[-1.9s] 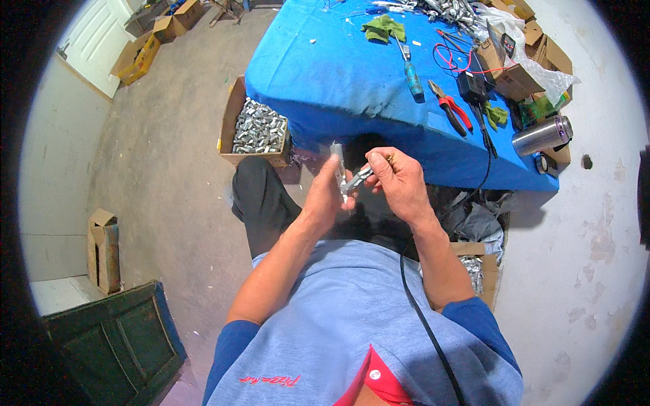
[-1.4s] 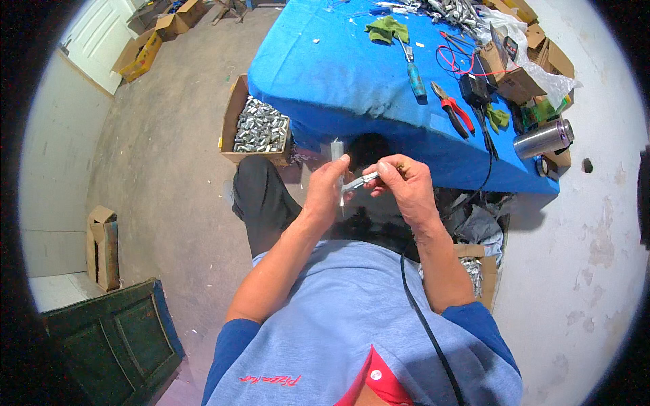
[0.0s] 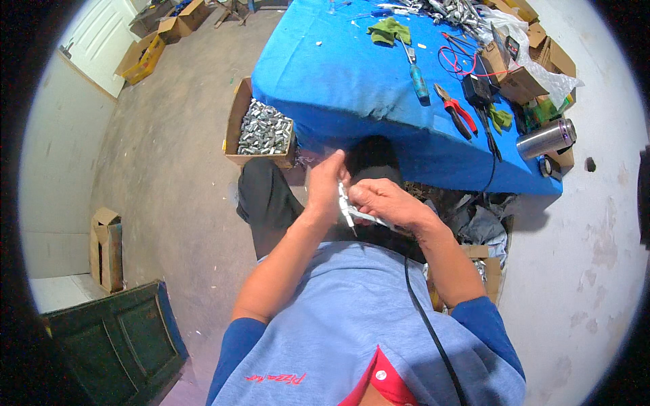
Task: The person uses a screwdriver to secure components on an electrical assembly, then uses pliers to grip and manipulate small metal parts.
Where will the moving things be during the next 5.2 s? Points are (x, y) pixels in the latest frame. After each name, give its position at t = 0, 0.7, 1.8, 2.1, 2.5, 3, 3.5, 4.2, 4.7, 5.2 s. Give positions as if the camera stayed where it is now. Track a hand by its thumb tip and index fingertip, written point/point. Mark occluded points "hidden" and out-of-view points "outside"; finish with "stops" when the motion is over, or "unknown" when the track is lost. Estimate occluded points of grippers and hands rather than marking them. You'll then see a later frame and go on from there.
grey and white metal electrical assembly: (343, 200) (364, 204) (370, 205) (370, 203) (371, 205) (372, 202) (370, 196) (371, 193) (381, 223) (375, 218)
slim silver metal strip: (370, 217) hidden hidden hidden hidden hidden hidden hidden hidden (432, 197)
left hand: (338, 151)/(339, 171) (359, 183)/(351, 196) (376, 216)/(362, 214) (370, 210)/(359, 209) (367, 210)/(360, 206) (369, 207)/(360, 207) (363, 198)/(358, 195) (383, 201)/(370, 209) (388, 228)/(370, 224) (388, 226)/(369, 227)
right hand: (352, 193)/(355, 208) (378, 215)/(390, 207) (393, 193)/(395, 185) (385, 208)/(395, 196) (384, 213)/(395, 205) (384, 209)/(396, 203) (378, 202)/(389, 193) (389, 187)/(382, 170) (396, 227)/(408, 223) (397, 216)/(401, 211)

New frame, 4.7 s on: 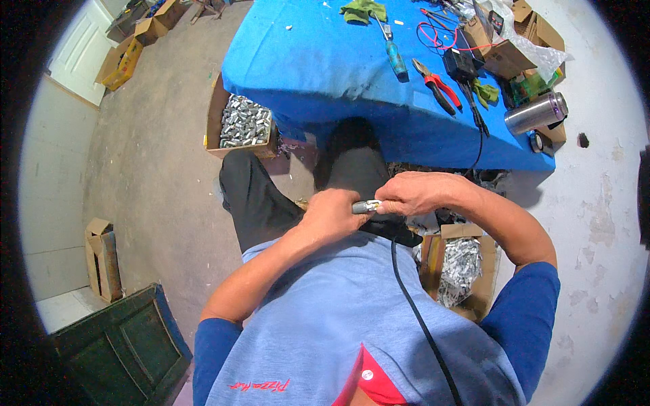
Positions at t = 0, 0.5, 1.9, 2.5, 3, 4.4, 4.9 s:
grey and white metal electrical assembly: (363, 207) (356, 203) (374, 205) (374, 197) (386, 212) (359, 180) (362, 198)
left hand: (371, 212)/(352, 209) (370, 210)/(351, 212) (381, 209)/(366, 204) (372, 203)/(358, 205) (395, 218)/(379, 211) (357, 186)/(349, 181) (366, 203)/(357, 206)
right hand: (379, 211)/(392, 206) (379, 199)/(384, 194) (385, 212)/(396, 204) (455, 197)/(455, 201) (398, 221)/(402, 199) (366, 190)/(377, 186) (372, 198)/(383, 192)

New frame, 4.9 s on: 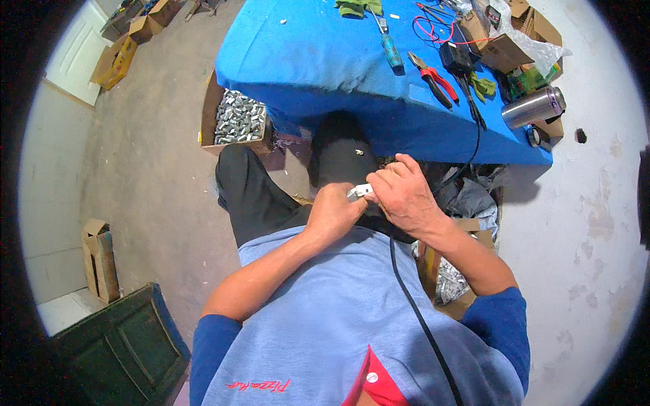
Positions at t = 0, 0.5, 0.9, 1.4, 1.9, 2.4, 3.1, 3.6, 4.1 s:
grey and white metal electrical assembly: (359, 192) (360, 190) (352, 173) (373, 173) (355, 183) (332, 190) (340, 192) (344, 188) (346, 189)
left hand: (362, 197)/(354, 200) (370, 197)/(358, 205) (364, 180)/(356, 188) (384, 174)/(378, 185) (375, 184)/(364, 199) (348, 190)/(341, 203) (348, 193)/(340, 198) (355, 192)/(350, 197) (356, 190)/(348, 199)
right hand: (368, 192)/(380, 186) (369, 193)/(381, 188) (362, 177)/(369, 176) (391, 163)/(374, 168) (488, 229)/(497, 227) (354, 154)/(358, 143) (350, 182)/(347, 184) (356, 175)/(347, 183) (360, 171)/(352, 180)

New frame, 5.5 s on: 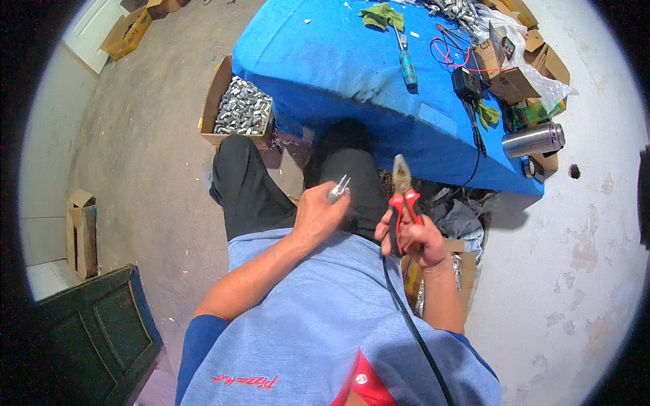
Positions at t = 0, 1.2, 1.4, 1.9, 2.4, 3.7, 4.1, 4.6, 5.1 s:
grey and white metal electrical assembly: (338, 189) (345, 191) (347, 192) (348, 194) (349, 195) (350, 195) (351, 203) (346, 197) (335, 188)
red and black pliers: (403, 201) (376, 221) (378, 223) (381, 224) (383, 225) (383, 227) (411, 199) (388, 232) (383, 219)
left hand: (348, 190)/(338, 199) (351, 193)/(340, 197) (354, 192)/(341, 198) (355, 194)/(342, 200) (357, 195)/(343, 201) (353, 197)/(343, 202) (352, 203)/(343, 206) (352, 196)/(342, 201) (352, 192)/(343, 204)
right hand: (415, 229)/(387, 214) (398, 247)/(376, 241) (396, 246)/(380, 246) (400, 247)/(382, 246) (402, 253)/(381, 241) (395, 243)/(381, 245) (415, 223)/(416, 204) (403, 257)/(399, 254) (392, 248)/(387, 243)

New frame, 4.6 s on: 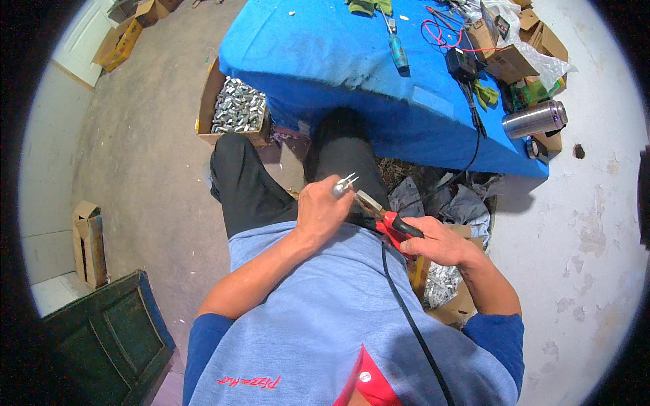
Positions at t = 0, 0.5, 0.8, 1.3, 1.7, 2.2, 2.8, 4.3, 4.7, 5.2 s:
grey and white metal electrical assembly: (342, 187) (330, 178) (327, 177) (334, 180) (335, 182) (335, 183) (337, 184) (337, 185) (340, 190) (342, 207)
red and black pliers: (387, 220) (380, 207) (377, 205) (373, 201) (371, 201) (372, 206) (373, 204) (378, 195) (375, 199) (383, 220)
left hand: (348, 185)/(338, 191) (347, 181)/(339, 194) (345, 184)/(340, 195) (346, 186)/(343, 195) (346, 186)/(344, 193) (346, 189)/(344, 197) (345, 190)/(341, 193) (356, 196)/(355, 200) (359, 201)/(354, 208) (353, 211)/(355, 209)
right hand: (403, 245)/(400, 242) (392, 236)/(386, 232) (389, 233)/(386, 227) (385, 230)/(386, 202) (382, 229)/(387, 196) (384, 230)/(379, 228) (387, 232)/(388, 204) (394, 224)/(386, 184) (396, 224)/(383, 186) (400, 241)/(382, 233)

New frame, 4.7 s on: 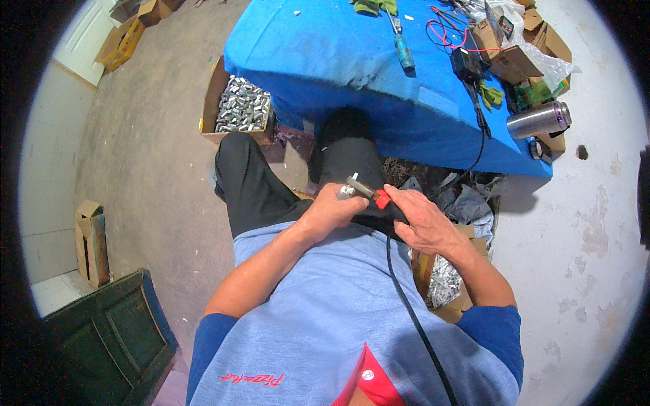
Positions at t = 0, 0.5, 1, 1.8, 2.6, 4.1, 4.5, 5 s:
grey and white metal electrical assembly: (346, 190) (348, 207) (350, 198) (348, 214) (350, 200) (356, 205) stops
red and black pliers: (381, 199) (389, 220) (388, 217) (393, 211) (399, 204) (367, 182) stops
left hand: (365, 201)/(360, 208) (359, 211)/(361, 209) (357, 206)/(353, 203) (367, 231)/(358, 237) (369, 194)/(348, 209) (360, 209)/(356, 203) (362, 211)/(359, 203) (370, 216)/(363, 211)
right hand: (401, 224)/(389, 186) (406, 242)/(388, 233) (402, 239)/(385, 220) (410, 230)/(393, 191) (414, 232)/(392, 203) (365, 208)/(367, 172) (369, 211)/(366, 175) (372, 209)/(366, 173)

